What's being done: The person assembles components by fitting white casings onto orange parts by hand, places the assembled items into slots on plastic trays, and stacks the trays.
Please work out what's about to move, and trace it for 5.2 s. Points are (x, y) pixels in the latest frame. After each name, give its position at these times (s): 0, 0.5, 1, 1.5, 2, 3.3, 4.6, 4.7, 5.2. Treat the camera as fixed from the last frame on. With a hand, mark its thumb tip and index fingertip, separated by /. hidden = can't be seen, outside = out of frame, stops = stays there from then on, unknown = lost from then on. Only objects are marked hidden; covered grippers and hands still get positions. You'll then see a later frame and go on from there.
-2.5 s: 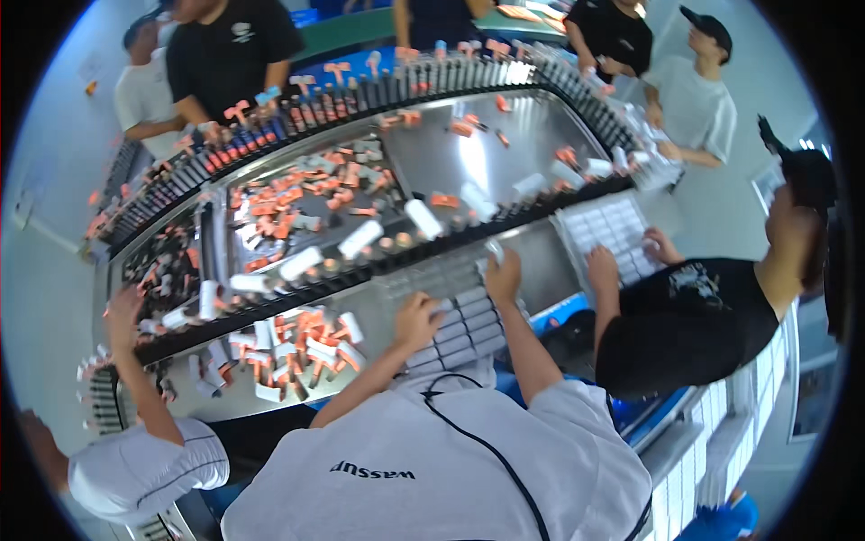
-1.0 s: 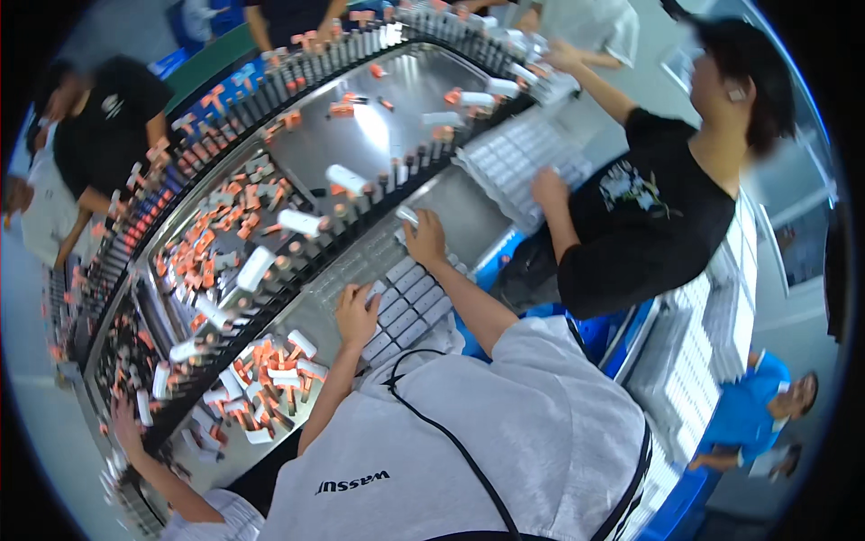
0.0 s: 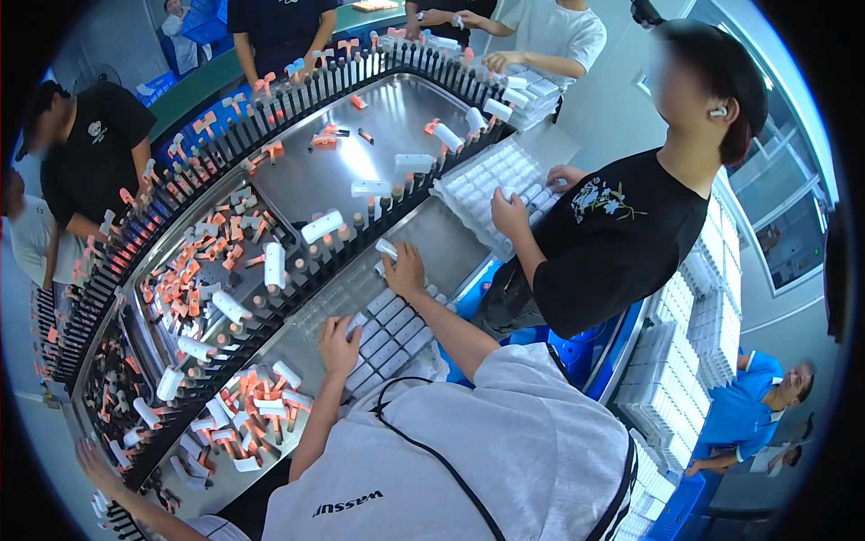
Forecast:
white plastic casing: (355, 325) (354, 324) (360, 323) (357, 325) (356, 324) (343, 319) (355, 313) (350, 311) (364, 299)
left hand: (358, 329)/(350, 319) (357, 329)/(351, 321) (358, 328)/(355, 320) (355, 330)/(352, 323) (357, 330)/(351, 320) (338, 325)/(335, 317) (348, 319)/(344, 309) (344, 317)/(340, 308) (368, 307)/(356, 295)

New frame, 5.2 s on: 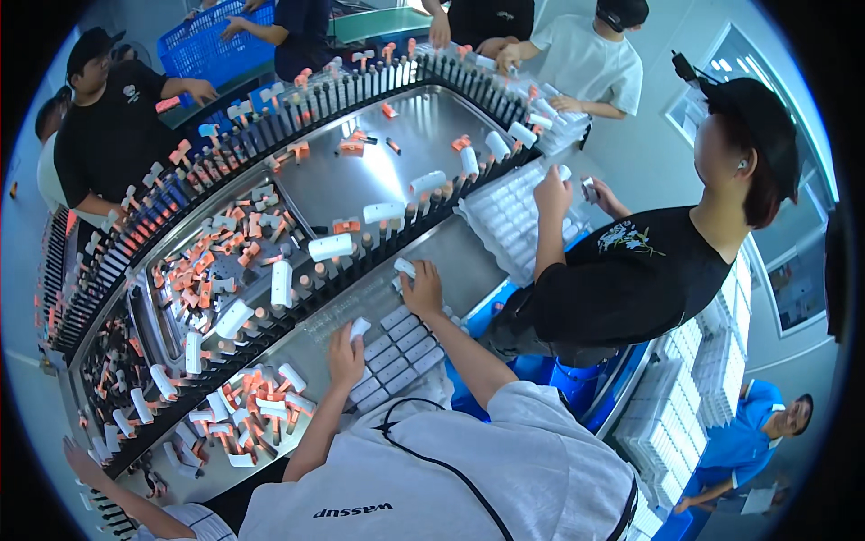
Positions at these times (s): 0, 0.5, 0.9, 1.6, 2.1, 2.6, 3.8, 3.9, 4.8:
white plastic casing: (358, 329) (381, 323) (385, 313) (391, 306) (393, 304) (401, 297) (404, 287) (402, 288) (388, 300)
white plastic casing: (404, 268) (412, 256) (416, 246) (421, 241) (421, 239) (427, 232) (428, 223) (428, 224) (498, 150)
left hand: (360, 337)/(351, 322) (384, 329)/(375, 315) (390, 319)/(381, 306) (396, 313)/(388, 300) (398, 310)/(390, 298) (405, 302)/(397, 290) (407, 295)/(399, 282) (406, 295)/(399, 283) (390, 306)/(383, 294)
right hand: (403, 274)/(411, 263) (412, 263)/(420, 252) (417, 253)/(423, 242) (421, 248)/(428, 237) (421, 244)/(428, 233) (426, 238)/(432, 227) (427, 228)/(433, 219) (426, 229)/(433, 219) (492, 154)/(501, 148)

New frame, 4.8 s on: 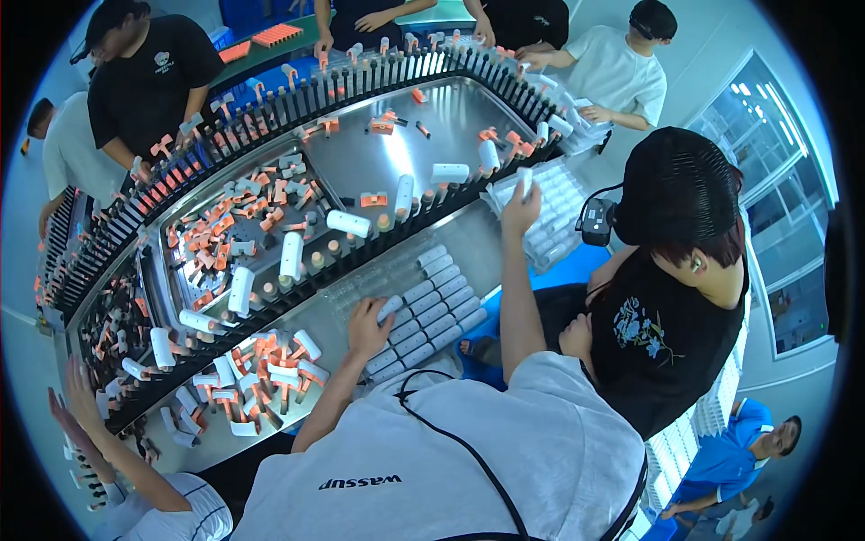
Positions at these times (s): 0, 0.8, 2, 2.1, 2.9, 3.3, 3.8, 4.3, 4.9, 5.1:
white plastic casing: (389, 308) (383, 312) (375, 312) (375, 313) (371, 306) (369, 303) (454, 190) (418, 159) (344, 208) (318, 223)
white plastic casing: (524, 180) (451, 169) (415, 257) (413, 269) (419, 280) (417, 286) (416, 288) (414, 293) (442, 275) (488, 198)
left hand: (390, 315)/(385, 302) (382, 323)/(378, 309) (377, 319)/(372, 304) (377, 319)/(373, 304) (372, 312)/(367, 299) (373, 310)/(364, 296) (459, 206)/(448, 174) (420, 168)/(410, 154) (349, 227)/(336, 205) (322, 240)/(305, 219)
right hand: (518, 183)/(528, 179) (448, 175)/(454, 159) (407, 263)/(419, 247) (408, 270)/(418, 257) (416, 286)/(425, 275) (410, 292)/(422, 280) (412, 295)/(423, 283) (409, 300)/(421, 287) (435, 274)/(447, 266) (474, 197)/(483, 189)

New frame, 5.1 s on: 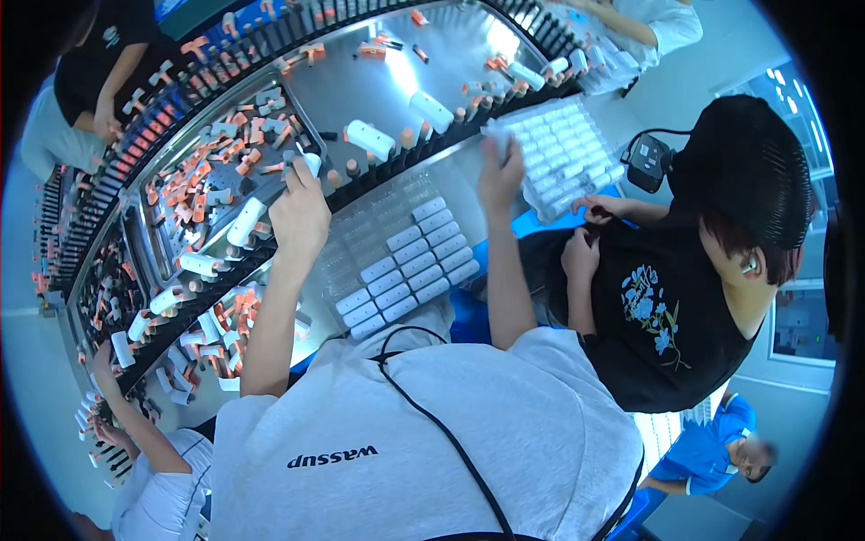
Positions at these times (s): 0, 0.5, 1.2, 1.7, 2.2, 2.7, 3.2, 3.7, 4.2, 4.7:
white plastic casing: (309, 165) (251, 205) hidden hidden hidden hidden hidden hidden hidden hidden
white plastic casing: (499, 142) (425, 109) hidden hidden hidden hidden hidden hidden hidden hidden
white plastic casing: (403, 238) (403, 238) (403, 238) (404, 224) (417, 210) (414, 88) (373, 122) hidden hidden hidden
white plastic casing: (428, 208) (428, 208) (426, 208) (424, 210) (445, 202) (512, 101) (443, 95) hidden hidden hidden
white plastic casing: (377, 269) (377, 269) (377, 269) hidden hidden hidden hidden hidden (406, 253) (398, 250)
left hand: (314, 184)/(295, 162) (259, 231)/(231, 199) (355, 285)/(351, 269) (409, 242)/(405, 232) (421, 218)/(408, 203) (441, 103)/(421, 102) (413, 129)/(386, 120) (353, 161)/(312, 127) (389, 262)/(388, 253) (405, 264)/(403, 257)
right hand: (483, 140)/(493, 132) (427, 123)/(422, 99) (439, 218)/(436, 203) (428, 214)/(424, 201) (443, 211)/(448, 193) (507, 96)/(511, 101) (440, 108)/(456, 92) (403, 134)/(424, 94) (486, 218)/(482, 205) (469, 213)/(465, 202)

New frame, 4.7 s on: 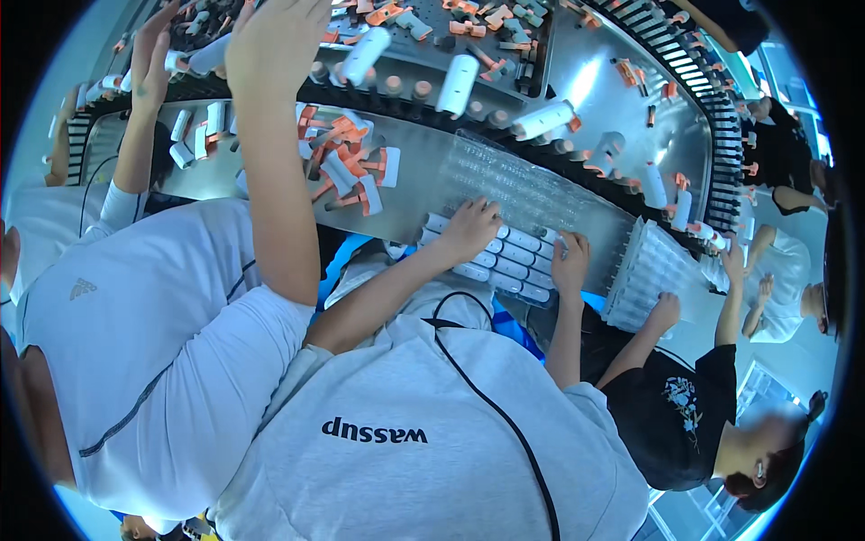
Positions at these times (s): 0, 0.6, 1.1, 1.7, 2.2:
white plastic casing: (492, 216) (504, 213) (430, 68) hidden hidden
white plastic casing: (554, 238) (581, 254) (580, 280) (595, 286) (586, 268)
left hand: (492, 234)/(494, 227) (500, 222)/(501, 204) (424, 81)/(416, 61) (375, 136)/(356, 107) (409, 250)/(402, 223)
right hand: (559, 244)/(563, 234) (564, 241)/(574, 234) (543, 243)/(550, 233) (542, 254)/(553, 242) (549, 248)/(558, 231)

